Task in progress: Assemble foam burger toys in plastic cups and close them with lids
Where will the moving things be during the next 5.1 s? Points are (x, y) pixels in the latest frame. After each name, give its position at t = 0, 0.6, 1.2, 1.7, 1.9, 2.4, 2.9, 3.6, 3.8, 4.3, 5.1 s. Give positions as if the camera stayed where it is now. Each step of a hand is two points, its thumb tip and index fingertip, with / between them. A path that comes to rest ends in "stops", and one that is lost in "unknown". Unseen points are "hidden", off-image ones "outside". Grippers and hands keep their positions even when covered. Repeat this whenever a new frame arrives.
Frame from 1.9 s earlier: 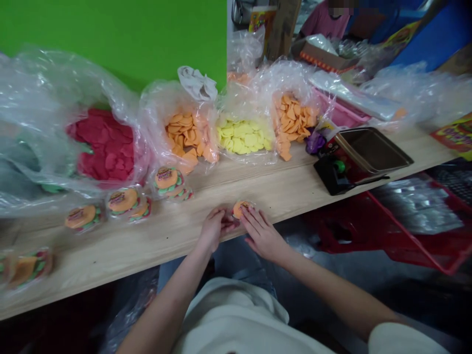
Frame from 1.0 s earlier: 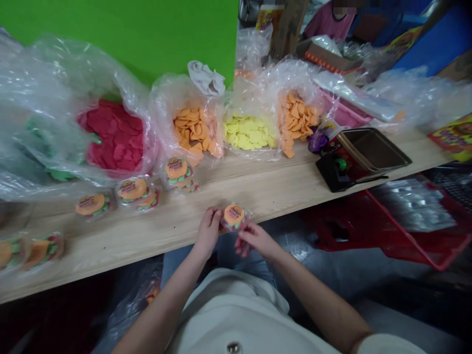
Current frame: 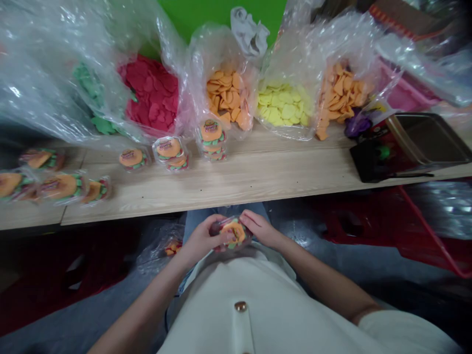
foam burger toy in clear plastic case: (232, 233) (234, 200) (234, 196) (241, 246) (239, 254) (239, 264) (240, 262) (244, 262) (246, 264) (251, 261) (254, 260)
left hand: (233, 232)/(230, 222) (235, 200)/(227, 194) (234, 203)/(226, 196) (241, 259)/(241, 233) (236, 255)/(243, 241) (237, 249)/(242, 250) (241, 247)/(245, 244) (237, 253)/(236, 247) (241, 252)/(243, 250) (248, 251)/(244, 245) (254, 250)/(251, 244)
right hand: (241, 218)/(244, 226) (249, 200)/(246, 205) (247, 209)/(248, 207) (253, 232)/(254, 239) (253, 245)/(253, 249) (249, 254)/(253, 259) (251, 253)/(253, 258) (249, 257)/(255, 259) (252, 262)/(256, 262) (260, 259)/(264, 259) (261, 257)/(263, 258)

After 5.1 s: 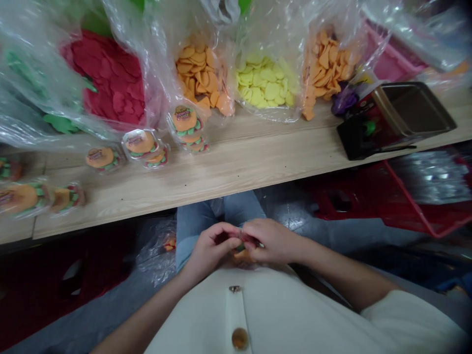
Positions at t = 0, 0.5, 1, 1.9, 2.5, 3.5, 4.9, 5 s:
foam burger toy in clear plastic case: (242, 251) (242, 259) (232, 229) (229, 259) (222, 253) (220, 208) (222, 224) (226, 237)
left hand: (241, 242)/(238, 236) (243, 248)/(244, 250) (236, 235)/(235, 213) (231, 247)/(234, 251) (224, 242)/(229, 241) (201, 195)/(222, 190) (207, 210)/(214, 207) (208, 219)/(218, 219)
right hand: (249, 247)/(251, 248) (249, 262)/(252, 259) (245, 221)/(247, 224) (238, 254)/(240, 254) (235, 250)/(235, 250) (222, 231)/(210, 198) (240, 206)/(235, 206) (236, 217)/(237, 219)

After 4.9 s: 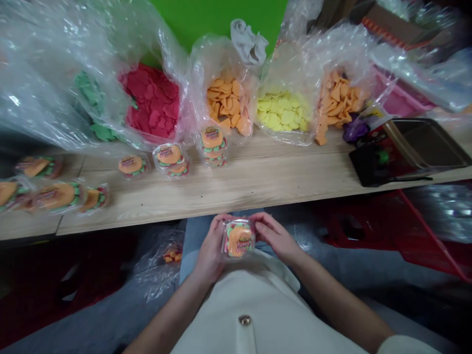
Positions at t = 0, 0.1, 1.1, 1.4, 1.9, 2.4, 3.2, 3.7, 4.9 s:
foam burger toy in clear plastic case: (239, 239) (242, 253) (226, 285) (227, 287) (225, 284) (226, 283) (229, 208) (228, 209) (233, 213)
left hand: (226, 223)/(232, 221) (227, 232)/(235, 233) (223, 282)/(232, 276) (227, 283)/(234, 280) (222, 283)/(227, 277) (226, 275)/(229, 274) (208, 195)/(235, 198) (210, 186)/(238, 196) (224, 191)/(239, 198)
right hand: (258, 223)/(251, 222) (253, 233)/(252, 236) (234, 287)/(235, 284) (235, 290)/(239, 289) (231, 286)/(232, 282) (233, 282)/(235, 281) (253, 215)/(238, 204) (250, 215)/(236, 202) (249, 225)/(224, 207)

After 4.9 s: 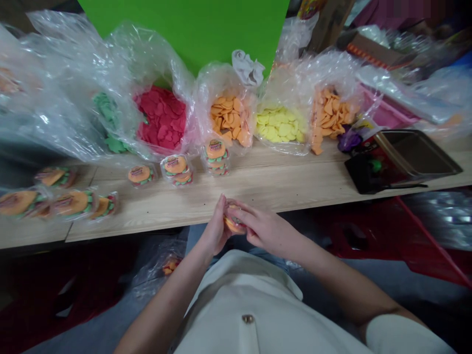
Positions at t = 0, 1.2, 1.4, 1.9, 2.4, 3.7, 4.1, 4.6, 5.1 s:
foam burger toy in clear plastic case: (235, 218) (237, 200) (234, 205) (233, 201) (230, 199) (230, 199) (233, 203) stops
left hand: (226, 197)/(240, 204) (226, 199)/(229, 188) (217, 198)/(226, 186) (234, 204)/(222, 185) (233, 202)/(221, 186) (220, 197)/(231, 187) (222, 203)/(226, 188) (226, 205)/(222, 189) (204, 195)/(233, 191)
right hand: (249, 230)/(226, 212) (246, 199)/(246, 192) (241, 205)/(241, 200) (253, 207)/(248, 190) (236, 226)/(244, 198) (252, 203)/(252, 198) (240, 200)/(243, 200) (242, 213)/(237, 199) (255, 213)/(243, 191)

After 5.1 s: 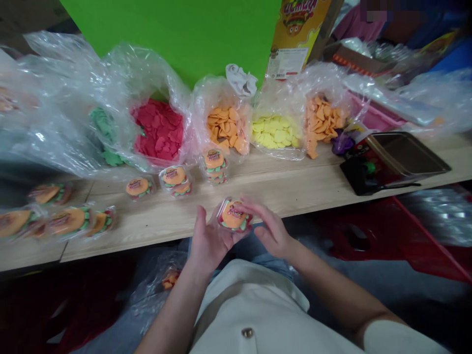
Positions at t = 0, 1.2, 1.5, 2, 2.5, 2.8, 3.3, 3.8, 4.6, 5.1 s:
foam burger toy in clear plastic case: (234, 215) (236, 289) (229, 288) (225, 294) (220, 293) (219, 281) (223, 272) (228, 279) (213, 304) (212, 308)
left hand: (205, 207)/(233, 200) (230, 279)/(231, 277) (219, 278)/(217, 286) (214, 290)/(222, 280) (210, 286)/(212, 289) (210, 268)/(211, 274) (225, 266)/(222, 254) (226, 268)/(224, 259) (212, 290)/(218, 287) (215, 291)/(216, 296)
right hand: (257, 223)/(244, 200) (245, 276)/(253, 278) (243, 278)/(245, 283) (237, 282)/(241, 287) (228, 282)/(230, 284) (224, 262)/(229, 268) (232, 255)/(237, 264) (237, 262)/(238, 265) (221, 292)/(222, 292) (222, 297)/(226, 296)

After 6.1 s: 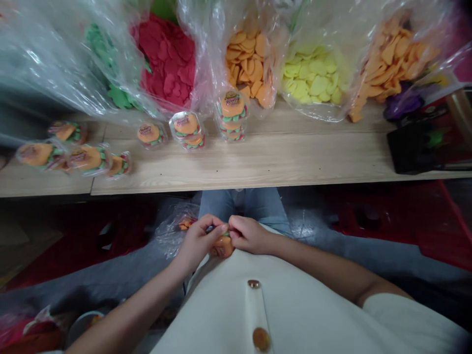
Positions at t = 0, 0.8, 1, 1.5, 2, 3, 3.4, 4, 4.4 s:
foam burger toy in clear plastic case: (223, 244) (235, 230) (237, 244) (237, 254) (232, 203) (240, 165) (240, 173) (243, 185) (238, 180)
left hand: (226, 226)/(224, 229) (227, 215)/(229, 216) (235, 241)/(239, 235) (237, 251)/(241, 246) (214, 194)/(228, 185) (231, 161)/(253, 163) (224, 156)/(253, 164) (224, 157)/(255, 173) (215, 158)/(246, 160)
right hand: (231, 235)/(235, 234) (247, 226)/(249, 223) (245, 244)/(244, 242) (242, 255)/(243, 252) (247, 195)/(249, 202) (264, 169)/(255, 149) (265, 184)/(255, 157) (261, 206)/(239, 171) (254, 204)/(238, 167)

